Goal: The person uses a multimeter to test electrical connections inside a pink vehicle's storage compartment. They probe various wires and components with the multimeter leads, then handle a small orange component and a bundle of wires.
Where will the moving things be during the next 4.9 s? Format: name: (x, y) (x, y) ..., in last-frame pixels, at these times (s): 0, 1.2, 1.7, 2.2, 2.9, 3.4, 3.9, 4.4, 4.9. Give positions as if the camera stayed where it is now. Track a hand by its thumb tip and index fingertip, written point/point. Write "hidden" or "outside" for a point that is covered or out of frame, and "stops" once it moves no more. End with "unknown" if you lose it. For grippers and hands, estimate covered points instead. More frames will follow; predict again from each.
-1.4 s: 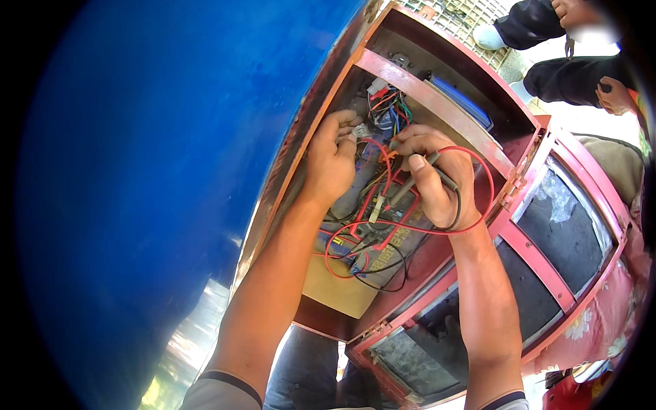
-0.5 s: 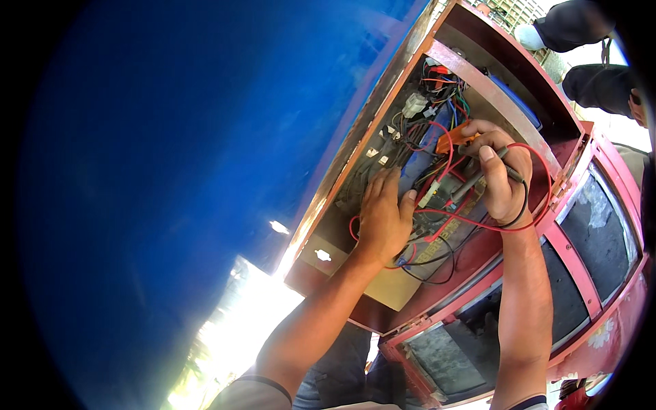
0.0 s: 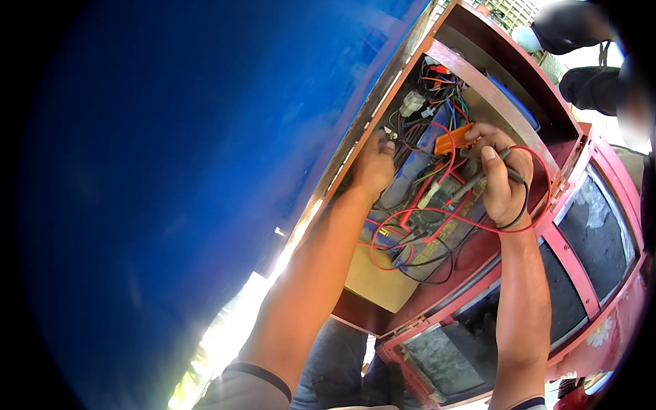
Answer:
red digital multimeter: (435, 209) (435, 209) (435, 209) (435, 209) (433, 203) (422, 218) (405, 228) (412, 239) (412, 239)
pair of test probes with red and black leads: (478, 178) (479, 175) (482, 173) (494, 204) (446, 393) (436, 364) (469, 226) (492, 182) hidden
orange plastic cover: (454, 139) (452, 141) (451, 143) (469, 134) (469, 134) (469, 134) (469, 134) (468, 139) (465, 141)
left hand: (392, 141)/(386, 132) (394, 134)/(391, 139) (393, 134)/(391, 135) (395, 179)/(386, 160) (434, 225)/(405, 181) (416, 233)/(385, 186) (398, 253)/(379, 209) (385, 215)/(374, 186) (414, 132)/(397, 92)
right hand: (485, 152)/(478, 156) (480, 150)/(477, 164) (481, 151)/(480, 162) (498, 172)/(471, 178) (438, 395)/(444, 379) (416, 364)/(426, 357) (444, 244)/(454, 209) (482, 184)/(487, 164) (482, 162)/(484, 155)

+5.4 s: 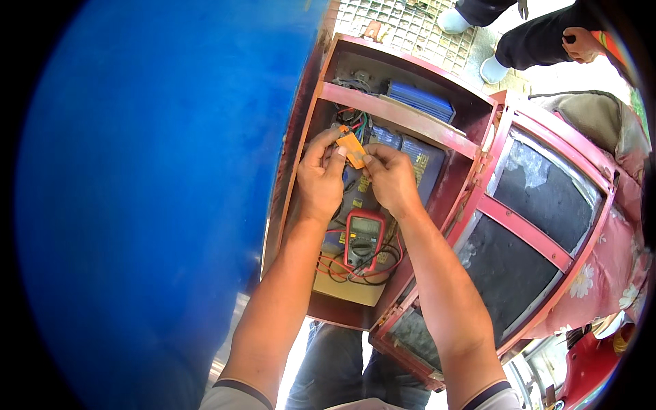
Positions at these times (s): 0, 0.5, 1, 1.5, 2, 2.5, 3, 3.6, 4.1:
left hand: (344, 150)/(341, 130) (344, 147)/(340, 132) (344, 142)/(341, 132) (341, 141)/(339, 132) (342, 144)/(340, 131) (342, 143)/(341, 130) (341, 141)/(339, 130) (348, 134)/(342, 132) (348, 136)/(339, 130)
right hand: (365, 157)/(358, 155) (364, 158)/(359, 153) (363, 176)/(373, 152) (361, 168)/(374, 152) (361, 177)/(374, 161) (356, 174)/(368, 158) (365, 168)/(368, 157) (367, 164)/(368, 158) (365, 162)/(370, 164)

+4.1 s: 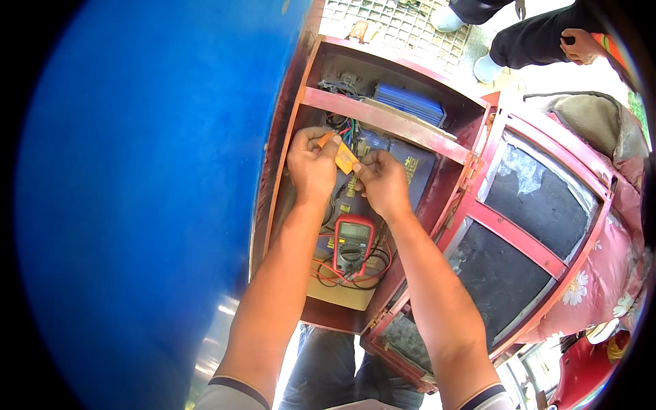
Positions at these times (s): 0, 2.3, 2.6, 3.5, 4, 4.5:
orange plastic cover: (342, 155) (359, 158) (357, 163) hidden hidden hidden
left hand: (338, 138)/(328, 133) (334, 139)/(327, 131) (332, 156)/(326, 149) (330, 150)/(327, 135) (332, 152)/(333, 136) (331, 148)/(335, 141)
right hand: (355, 165)/(361, 166) (370, 169)/(368, 161) (363, 165)/(359, 155) (341, 147)/(345, 137) (342, 149)/(343, 140) (337, 155)/(344, 147)

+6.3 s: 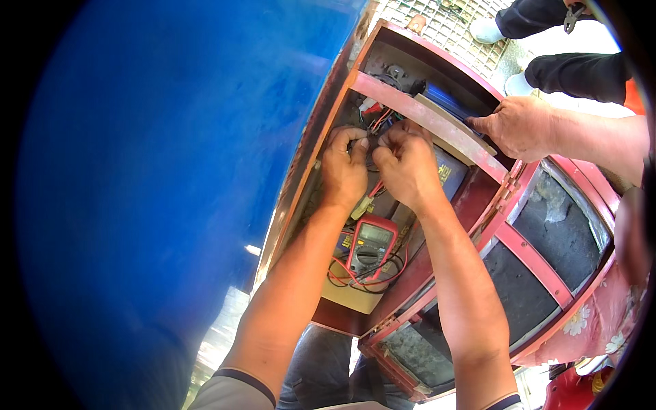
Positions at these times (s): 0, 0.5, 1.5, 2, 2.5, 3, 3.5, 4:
left hand: (363, 142)/(362, 137) (363, 139)/(362, 134) (365, 131)/(368, 131) (364, 149)/(368, 139) (363, 144)/(370, 135) (362, 130)/(371, 120) (362, 138)/(361, 131) (366, 138)/(365, 131)
right hand: (382, 149)/(386, 151) (385, 144)/(386, 145) (390, 147)/(382, 134) (386, 143)/(380, 133) (374, 135)/(377, 136) (376, 136)/(378, 132) stops

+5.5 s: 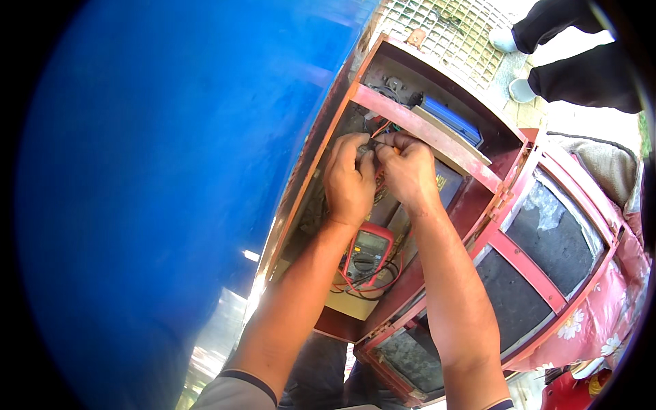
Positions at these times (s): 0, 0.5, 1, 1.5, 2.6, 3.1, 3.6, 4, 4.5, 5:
orange plastic cover: (396, 151) (394, 151) hidden hidden hidden hidden (393, 153) (392, 152) (391, 155) (378, 153)
left hand: (364, 154)/(363, 137) (363, 145)/(362, 137) (366, 143)/(365, 139) (363, 140)/(359, 133) (366, 141)/(360, 132) (364, 130)/(357, 125) (367, 147)/(361, 140) (365, 141)/(362, 136) (371, 143)/(364, 141) (363, 138)/(356, 141)
right hand: (380, 147)/(375, 148) (384, 144)/(382, 137) (380, 148)/(374, 144) (384, 150)/(376, 140) (376, 146)/(381, 144) (375, 151)/(378, 144) (376, 153)/(375, 144) (376, 154)/(373, 141) (378, 153)/(379, 135) (404, 179)/(417, 147)

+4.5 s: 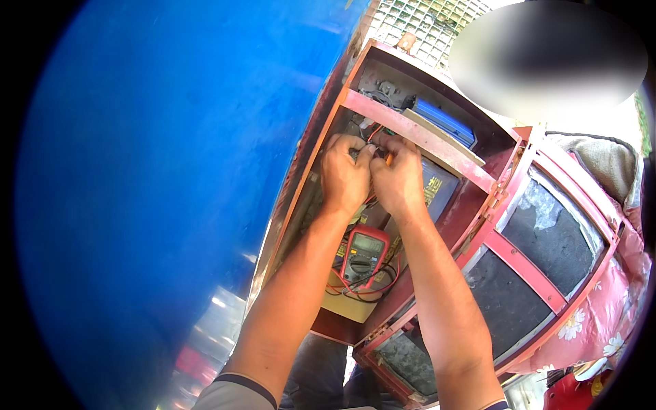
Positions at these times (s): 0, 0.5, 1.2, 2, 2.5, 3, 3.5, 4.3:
red digital multimeter: (364, 257) (364, 257) (364, 257) (364, 257) (364, 257) (360, 247) (309, 380) (352, 392)
orange plastic cover: (388, 159) (376, 156) (376, 156) (393, 163) (378, 163) (365, 160) stops
left hand: (369, 147)/(363, 145) (361, 143)/(355, 146) (365, 139)/(356, 144) (441, 232)/(415, 201) (421, 255)/(400, 222) (368, 273)/(335, 239) outside/(318, 368) outside
right hand: (376, 157)/(377, 139) (400, 181)/(412, 149) (471, 138)/(500, 112) (479, 135)/(506, 110) (479, 134)/(507, 109) (462, 136)/(499, 109) (340, 333)/(319, 308) (342, 405)/(347, 389)

